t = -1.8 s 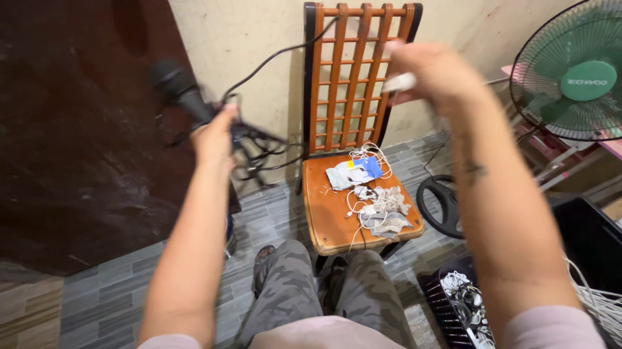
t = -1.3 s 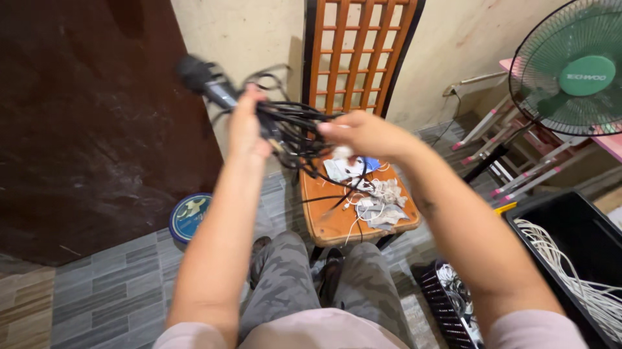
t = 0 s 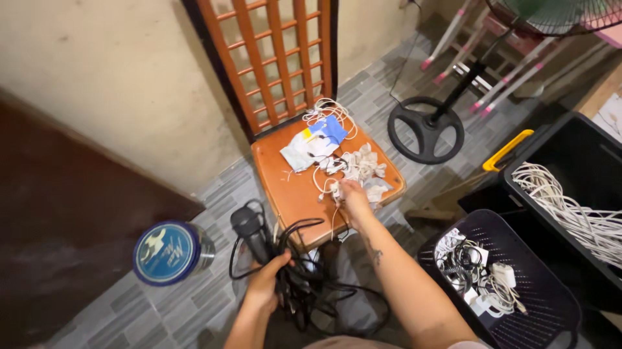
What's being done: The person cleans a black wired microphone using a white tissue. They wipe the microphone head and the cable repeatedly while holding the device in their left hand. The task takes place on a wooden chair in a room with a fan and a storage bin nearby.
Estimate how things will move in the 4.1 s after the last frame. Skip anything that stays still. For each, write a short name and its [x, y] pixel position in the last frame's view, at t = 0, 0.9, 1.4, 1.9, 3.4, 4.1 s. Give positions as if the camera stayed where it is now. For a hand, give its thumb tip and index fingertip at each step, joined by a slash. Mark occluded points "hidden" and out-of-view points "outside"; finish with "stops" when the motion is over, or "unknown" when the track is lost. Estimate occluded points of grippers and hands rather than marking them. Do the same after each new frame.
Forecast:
black wired microphone with cable: [258, 244] [263, 228] [266, 219] [281, 205] [301, 208] [237, 225]
grayish wet wipe: [375, 190] [371, 199] [361, 198] [380, 177] [335, 270] [427, 275]
left hand: [286, 255]/[288, 252] [292, 240]/[289, 236] [296, 230]/[292, 225] [307, 221]/[306, 218] [322, 243]/[331, 235] [266, 275]/[271, 270]
right hand: [343, 180]/[337, 179] [359, 200]/[364, 199] [355, 193]/[363, 174] [383, 179]/[402, 153] [325, 266]/[323, 232] [441, 278]/[416, 251]

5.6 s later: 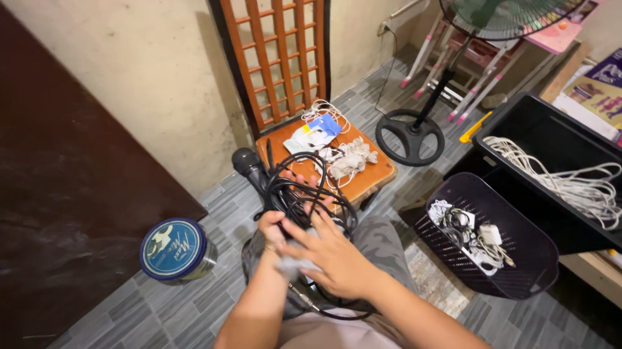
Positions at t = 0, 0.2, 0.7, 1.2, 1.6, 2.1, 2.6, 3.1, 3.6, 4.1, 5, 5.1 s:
black wired microphone with cable: [260, 180] [246, 177] [274, 172] [288, 179] [290, 181] [303, 186] [273, 162] [254, 184] [282, 182] [316, 137] [301, 100] [275, 61]
grayish wet wipe: [296, 258] [376, 210] [313, 195] [327, 211] [333, 239] [324, 174] [322, 216] [391, 266] [431, 286] [376, 164] [341, 206] [357, 193]
left hand: [275, 215]/[289, 175] [268, 211]/[279, 169] [289, 189]/[309, 175] [322, 204]/[313, 187] [312, 225]/[314, 207] [312, 239]/[324, 213] [295, 194]/[297, 167] [280, 214]/[280, 185] [294, 194]/[297, 194] [323, 148]/[333, 151] [290, 120]/[306, 139] [266, 73]/[297, 83]
right hand: [302, 269]/[283, 246] [384, 212]/[362, 194] [283, 218]/[316, 169] [306, 225]/[324, 189] [331, 238]/[328, 214] [322, 165]/[323, 133] [316, 191]/[305, 181] [377, 238]/[374, 248] [409, 262]/[425, 273] [406, 137]/[393, 144] [344, 204]/[334, 194] [366, 153]/[349, 144]

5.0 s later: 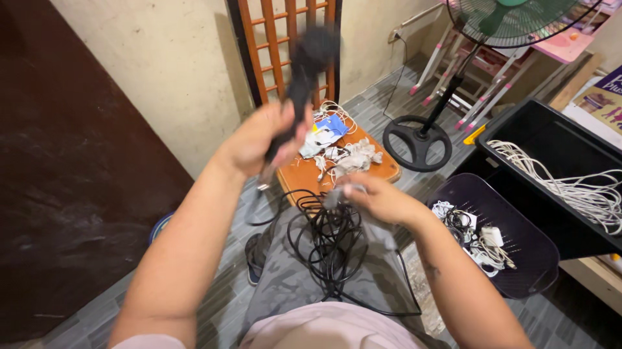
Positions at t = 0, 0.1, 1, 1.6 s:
black wired microphone with cable: [300, 89] [277, 55] [163, 64] [295, 99]
grayish wet wipe: [339, 195] [353, 181] [351, 209] hidden
left hand: [290, 107]/[305, 126] [270, 64]/[297, 75] [162, 66]/[188, 73] [293, 110]/[303, 109]
right hand: [341, 193]/[333, 185] [360, 143]/[346, 135] [365, 174]/[351, 184] [326, 114]/[316, 100]

